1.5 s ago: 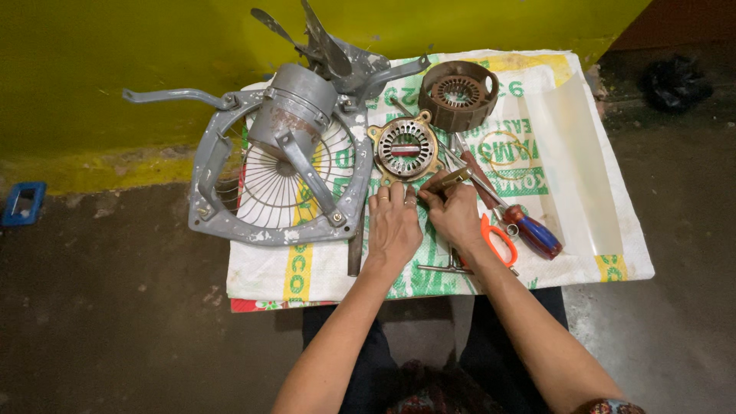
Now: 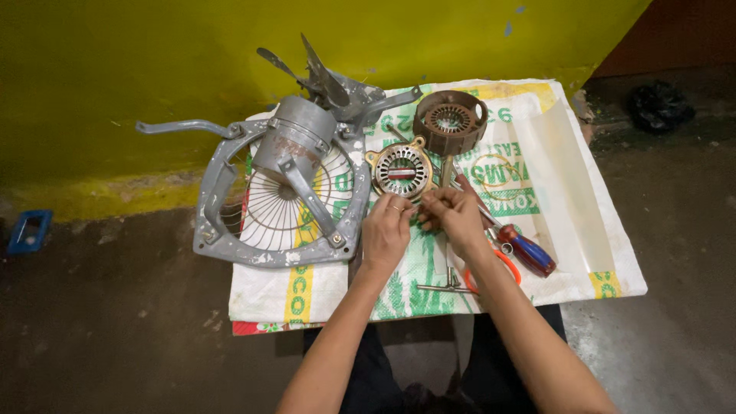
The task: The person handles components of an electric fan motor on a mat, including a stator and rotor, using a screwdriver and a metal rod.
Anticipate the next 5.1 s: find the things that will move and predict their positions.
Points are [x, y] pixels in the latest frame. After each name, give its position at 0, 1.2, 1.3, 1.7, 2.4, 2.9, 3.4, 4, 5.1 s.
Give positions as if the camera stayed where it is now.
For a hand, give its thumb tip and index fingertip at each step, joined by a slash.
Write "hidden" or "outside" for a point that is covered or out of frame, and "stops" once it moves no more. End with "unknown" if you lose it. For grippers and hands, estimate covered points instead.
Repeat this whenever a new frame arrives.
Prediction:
left hand: [409, 210]/[407, 209] [407, 202]/[408, 199] [409, 202]/[409, 200] [405, 204]/[406, 204] [410, 207]/[411, 200] [408, 199]/[407, 203] [411, 198]/[407, 201] [416, 160]/[397, 140] [406, 172]/[401, 164]
right hand: [426, 198]/[422, 198] [418, 207]/[416, 202] [419, 204]/[417, 201] [413, 218]/[417, 199] [419, 216]/[417, 209] [415, 213]/[415, 209] [416, 214]/[412, 203] [425, 201]/[425, 202] [418, 211]/[416, 207]

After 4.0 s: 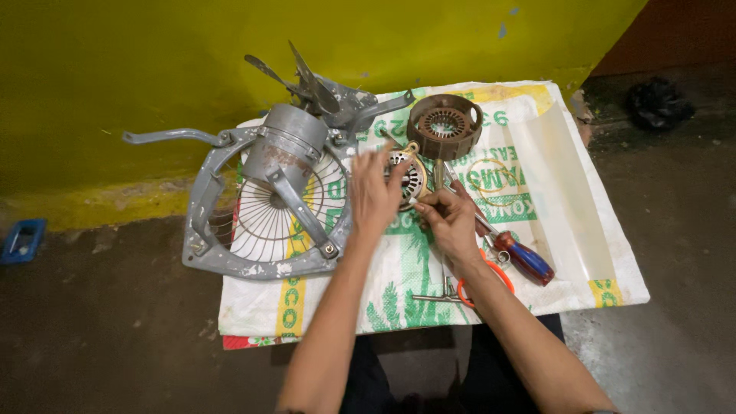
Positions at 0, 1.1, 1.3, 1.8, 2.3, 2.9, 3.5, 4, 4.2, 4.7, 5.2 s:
small translucent insulation strip: [412, 202] [402, 215] [403, 215] [395, 210] stops
left hand: [408, 166]/[389, 145] [398, 177]/[393, 170] [388, 178]/[386, 170] stops
right hand: [418, 206]/[418, 207] [411, 217]/[409, 213] [414, 216]/[411, 211] [408, 209]/[410, 209] [407, 209]/[411, 212] [402, 212]/[406, 213] [405, 213]/[403, 210] [401, 220]/[407, 211] [411, 214]/[408, 207] stops

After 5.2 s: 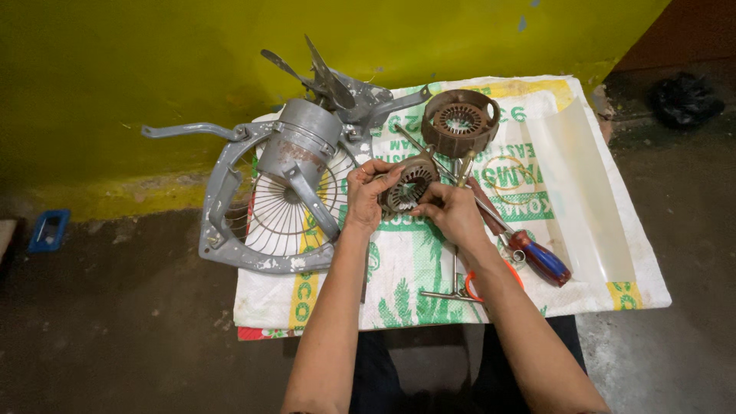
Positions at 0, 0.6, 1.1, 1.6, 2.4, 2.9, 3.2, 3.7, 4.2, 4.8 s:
left hand: [395, 173]/[394, 168] [398, 173]/[395, 169] [409, 166]/[411, 175] [413, 166]/[411, 172] [415, 168]/[409, 164] [416, 165]/[411, 161] [416, 166]/[413, 167] [413, 180]/[400, 172] [422, 164]/[409, 162] [421, 157]/[401, 142]
right hand: [417, 209]/[421, 206] [418, 209]/[423, 204] [416, 211]/[427, 205] [417, 209]/[432, 202] [418, 211]/[432, 202] [416, 213]/[432, 204] [416, 212]/[431, 204] [439, 198]/[440, 186] [450, 188]/[453, 178] [444, 190]/[447, 182]

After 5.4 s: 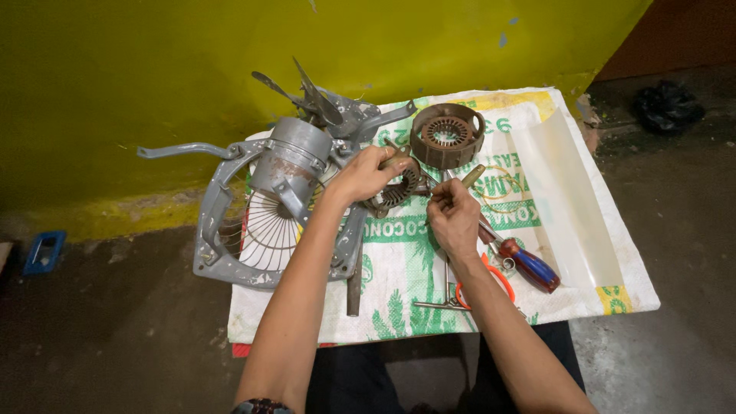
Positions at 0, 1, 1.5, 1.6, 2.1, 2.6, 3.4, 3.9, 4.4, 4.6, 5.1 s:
round slotted stator with brass-coloured lugged rim: [394, 183] [394, 180] [397, 164] stops
left hand: [406, 160]/[395, 170] [390, 173]/[387, 161] [388, 159]/[384, 148] [392, 151]/[390, 141] [406, 145]/[403, 134] [404, 147]/[393, 131] [400, 160]/[366, 130] [432, 258]/[424, 237] [429, 277]/[424, 243] [427, 271]/[421, 250] [406, 227]/[407, 221]
right hand: [434, 203]/[436, 196] [432, 205]/[432, 197] [432, 206]/[432, 198] [430, 207]/[430, 199] [429, 206]/[431, 199] [429, 208]/[430, 200] [428, 208]/[429, 201] [446, 224]/[448, 217] [445, 282]/[445, 252] [446, 274]/[443, 254] [416, 235]/[414, 219]

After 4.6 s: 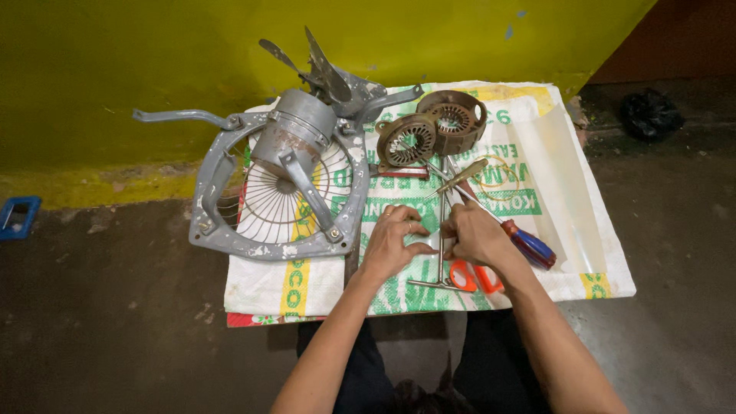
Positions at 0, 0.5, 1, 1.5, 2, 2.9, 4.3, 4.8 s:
left hand: [432, 251]/[426, 231] [412, 208]/[412, 203] [414, 197]/[415, 194] [411, 196]/[413, 197] [419, 203]/[416, 201] stops
right hand: [449, 256]/[447, 236] [423, 216]/[422, 200] [422, 202]/[423, 200] [423, 199]/[425, 200] [424, 200]/[423, 200] [424, 200]/[422, 203] stops

